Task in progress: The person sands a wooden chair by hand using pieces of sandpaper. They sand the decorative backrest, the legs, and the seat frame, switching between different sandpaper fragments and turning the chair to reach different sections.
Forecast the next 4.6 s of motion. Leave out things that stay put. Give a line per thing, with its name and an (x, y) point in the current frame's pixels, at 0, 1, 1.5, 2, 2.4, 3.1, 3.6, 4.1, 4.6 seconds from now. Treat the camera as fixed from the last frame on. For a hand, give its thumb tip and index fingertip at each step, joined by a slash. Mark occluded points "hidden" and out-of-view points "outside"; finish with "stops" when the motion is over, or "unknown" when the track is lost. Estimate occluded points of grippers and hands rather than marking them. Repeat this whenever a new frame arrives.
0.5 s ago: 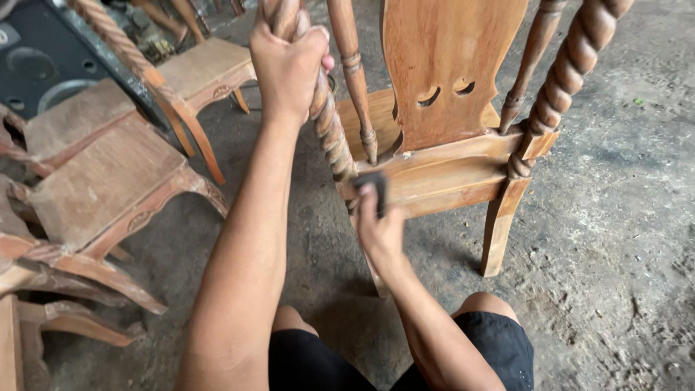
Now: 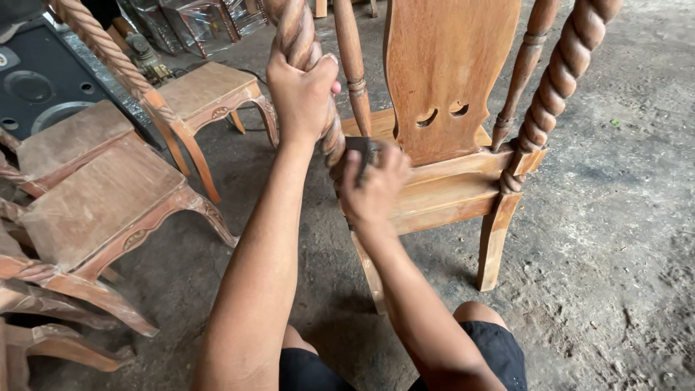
dark gray sandpaper piece: (362, 151) (346, 185) (326, 224) (236, 25) (276, 6) (292, 104) outside (229, 40) (223, 21)
left hand: (328, 54)/(319, 38) (305, 146)/(346, 139) (323, 231)/(340, 199) (240, 34)/(266, 59) (284, 21)/(321, 59) (291, 94)/(286, 69) outside (235, 23)/(223, 20) (235, 13)/(227, 9)
right hand: (354, 158)/(364, 164) (339, 185)/(338, 173) (319, 239)/(324, 220) (394, 0)/outside (388, 35)/outside (402, 24)/outside (394, 33)/outside (400, 22)/outside (412, 21)/outside

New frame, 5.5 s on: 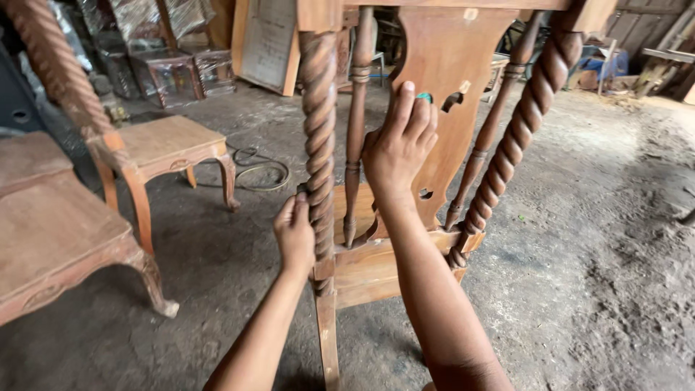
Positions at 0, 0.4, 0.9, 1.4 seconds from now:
dark gray sandpaper piece: (302, 192) (297, 196) (267, 163) (406, 23)
left hand: (302, 186)/(314, 192) (289, 180)/(302, 180) (269, 156)/(282, 162) (419, 27)/(394, 9)
right hand: (394, 118)/(414, 83) (383, 129)/(402, 88) (360, 133)/(391, 92) (435, 82)/(434, 55)

